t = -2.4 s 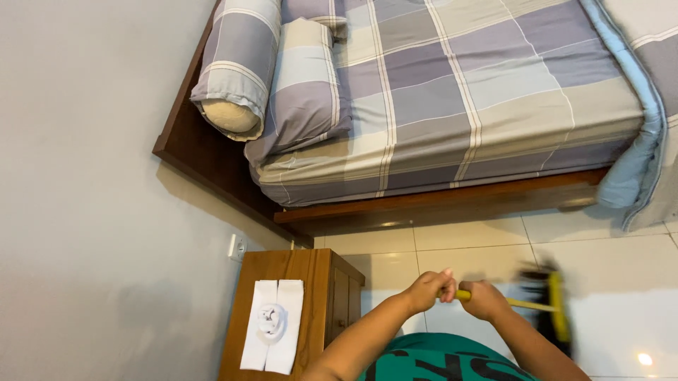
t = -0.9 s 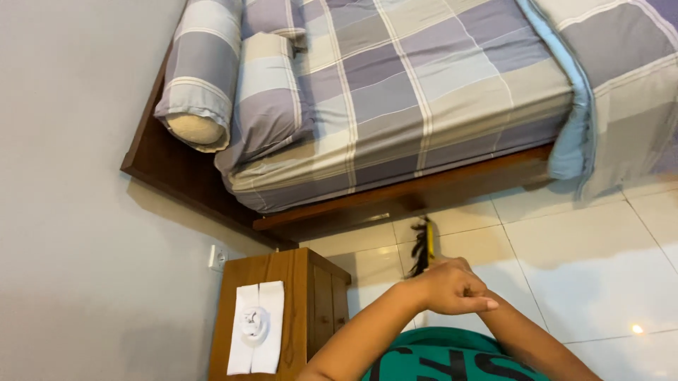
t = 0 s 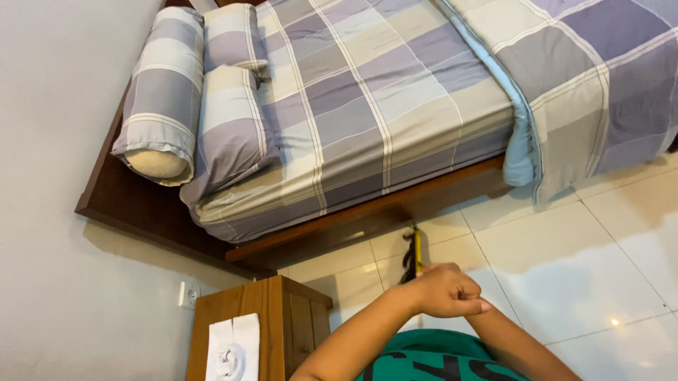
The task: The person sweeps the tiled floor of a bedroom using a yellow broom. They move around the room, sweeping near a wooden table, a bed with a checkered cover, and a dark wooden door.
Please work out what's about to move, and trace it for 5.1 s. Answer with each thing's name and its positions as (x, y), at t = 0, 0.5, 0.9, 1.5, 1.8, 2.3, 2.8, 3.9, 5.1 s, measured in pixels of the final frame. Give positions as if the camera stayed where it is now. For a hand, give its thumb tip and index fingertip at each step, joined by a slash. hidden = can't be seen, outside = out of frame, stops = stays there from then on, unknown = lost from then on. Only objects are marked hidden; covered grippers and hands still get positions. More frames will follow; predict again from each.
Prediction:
yellow broom with black bristles: (415, 254) (568, 271) (400, 216) (468, 221) (364, 181) (480, 203) (408, 170) (597, 186) (543, 156)
left hand: (484, 308)/(454, 303) (443, 255)/(429, 268) (433, 248)/(406, 251) (376, 199)/(366, 209) (369, 183)/(356, 192) (387, 210)/(370, 216) (421, 210)/(403, 207) (517, 205)/(488, 204) (559, 195)/(548, 195)
right hand: (438, 277)/(426, 271) (455, 266)/(457, 263) (414, 257)/(415, 254) (390, 219)/(390, 214) (372, 218)/(378, 219) (409, 234)/(415, 229) (401, 211)/(399, 208) (492, 214)/(498, 211) (511, 188)/(515, 189)

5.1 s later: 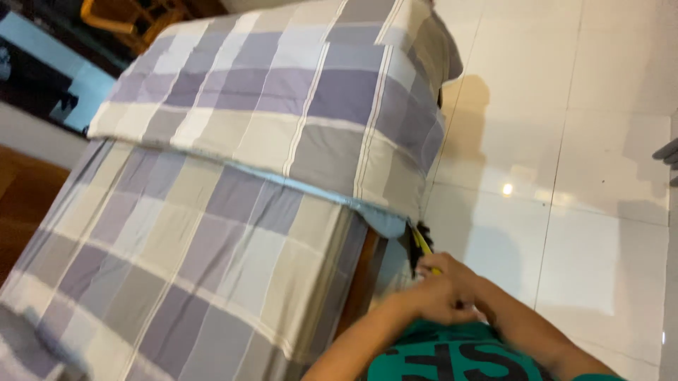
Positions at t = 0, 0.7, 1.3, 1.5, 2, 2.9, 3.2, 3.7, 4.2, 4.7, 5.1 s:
yellow broom with black bristles: (422, 243) (411, 209) (461, 293) outside (470, 312) outside outside outside outside (490, 309) outside
left hand: (477, 314)/(465, 307) (391, 271)/(375, 252) (375, 281)/(377, 275) (418, 262)/(400, 272) outside/(389, 377) outside outside outside outside/(450, 370) outside outside/(436, 363)
right hand: (421, 277)/(425, 273) (387, 242)/(388, 238) (404, 261)/(409, 259) (408, 284)/(417, 288) (425, 331)/(431, 326) outside outside outside/(447, 376) (468, 367)/(473, 361) (446, 334)/(454, 328) (465, 358)/(471, 360)

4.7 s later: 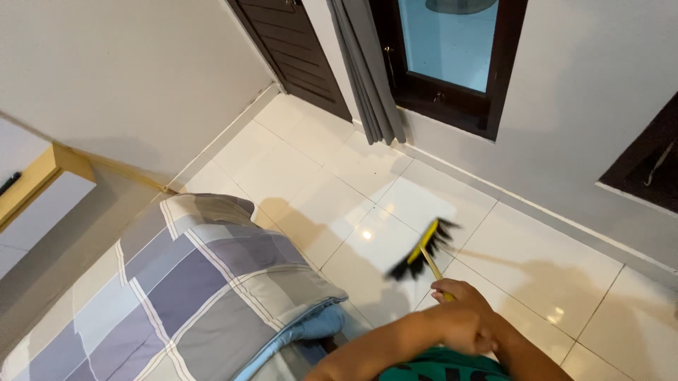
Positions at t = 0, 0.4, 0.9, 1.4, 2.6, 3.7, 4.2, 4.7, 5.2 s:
yellow broom with black bristles: (423, 249) (550, 300) (445, 241) (607, 341) (523, 202) (454, 135) (483, 163) (440, 100) (422, 112)
left hand: (492, 350)/(478, 351) (469, 297)/(452, 306) (513, 352)/(491, 343) (516, 299)/(495, 307) (558, 275)/(529, 271) (509, 185)/(492, 194) (471, 171)/(453, 185) (469, 111)/(458, 129) (473, 127)/(460, 142)
right hand: (437, 296)/(434, 288) (461, 292)/(465, 289) (458, 289)/(457, 282) (496, 295)/(499, 296) (506, 242)/(503, 240) (458, 178)/(458, 176) (445, 207)/(444, 201) (432, 152)/(434, 153) (432, 154)/(434, 156)

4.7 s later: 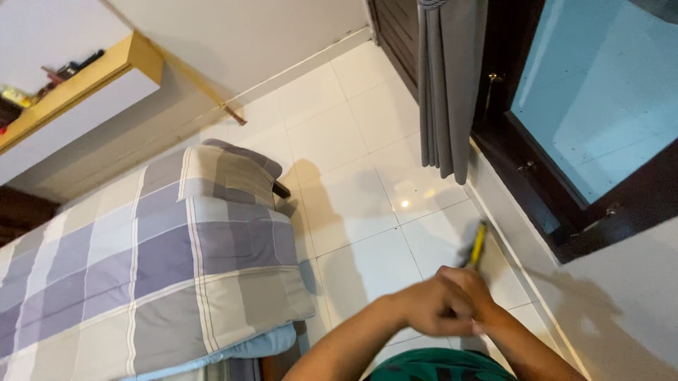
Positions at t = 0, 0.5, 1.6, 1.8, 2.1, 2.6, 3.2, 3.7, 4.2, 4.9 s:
yellow broom with black bristles: (477, 246) (461, 225) (483, 220) (508, 257) (471, 230) (504, 261) (448, 223) (366, 320) (385, 267) (396, 349)
left hand: (473, 332)/(452, 332) (491, 314)/(465, 319) (476, 283)/(454, 292) (464, 267)/(449, 288) (488, 294)/(481, 293) (453, 257)/(452, 278) (453, 279)/(445, 285) (473, 344)/(435, 355) (424, 378)/outside outside
right hand: (439, 285)/(443, 286) (447, 273)/(450, 274) (433, 271)/(437, 267) (441, 290)/(443, 292) (447, 280)/(449, 276) (437, 285)/(438, 283) (421, 275)/(416, 268) (412, 345)/(407, 342) (384, 345)/(388, 337) outside

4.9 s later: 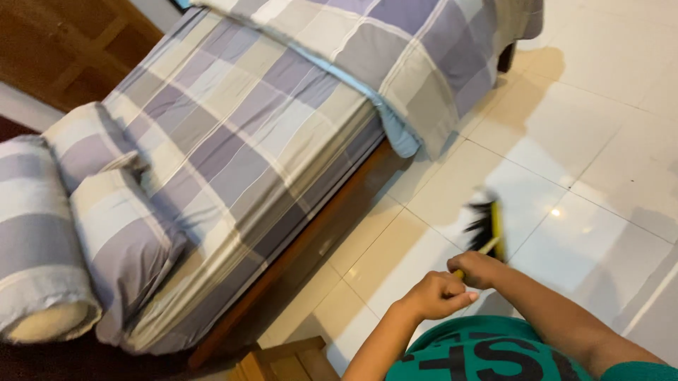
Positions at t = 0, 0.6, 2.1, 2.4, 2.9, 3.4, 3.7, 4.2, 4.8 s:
yellow broom with black bristles: (493, 239) (355, 277) (568, 187) (455, 185) (562, 186) (463, 198) (556, 191) (417, 179) (513, 147)
left hand: (474, 299)/(450, 305) (388, 335)/(378, 328) (459, 233)/(456, 253) (534, 241)/(510, 254) (499, 230)/(494, 247) (579, 233)/(546, 247) (523, 217)/(512, 233) (499, 211)/(473, 227) (424, 169)/(417, 183)
right hand: (460, 281)/(454, 274) (373, 307)/(367, 303) (472, 240)/(467, 237) (461, 244)/(450, 238) (488, 238)/(482, 236) (494, 239)/(480, 232) (496, 234)/(495, 229) (438, 217)/(428, 209) (436, 185)/(436, 185)

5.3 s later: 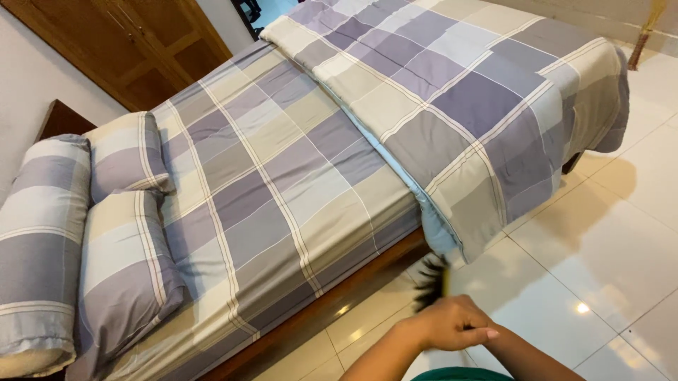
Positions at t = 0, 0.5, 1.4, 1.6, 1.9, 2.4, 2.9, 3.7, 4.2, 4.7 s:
yellow broom with black bristles: (439, 282) (569, 285) (666, 264) (567, 220) (580, 248) (573, 224) outside outside (574, 226) outside
left hand: (493, 335)/(474, 339) (467, 302)/(453, 316) (543, 263)/(530, 282) (598, 270)/(558, 274) (554, 283)/(540, 295) (622, 278)/(582, 285) (576, 281)/(561, 295) (584, 279)/(570, 291) (647, 296)/(616, 296) (607, 260)/(581, 273)
right hand: (437, 315)/(432, 313) (460, 302)/(459, 291) (534, 279)/(527, 272) (513, 273)/(504, 256) (518, 294)/(511, 285) (511, 272)/(505, 257) (552, 288)/(547, 284) (556, 283)/(551, 279) (543, 272)/(531, 263) (562, 267)/(558, 260)

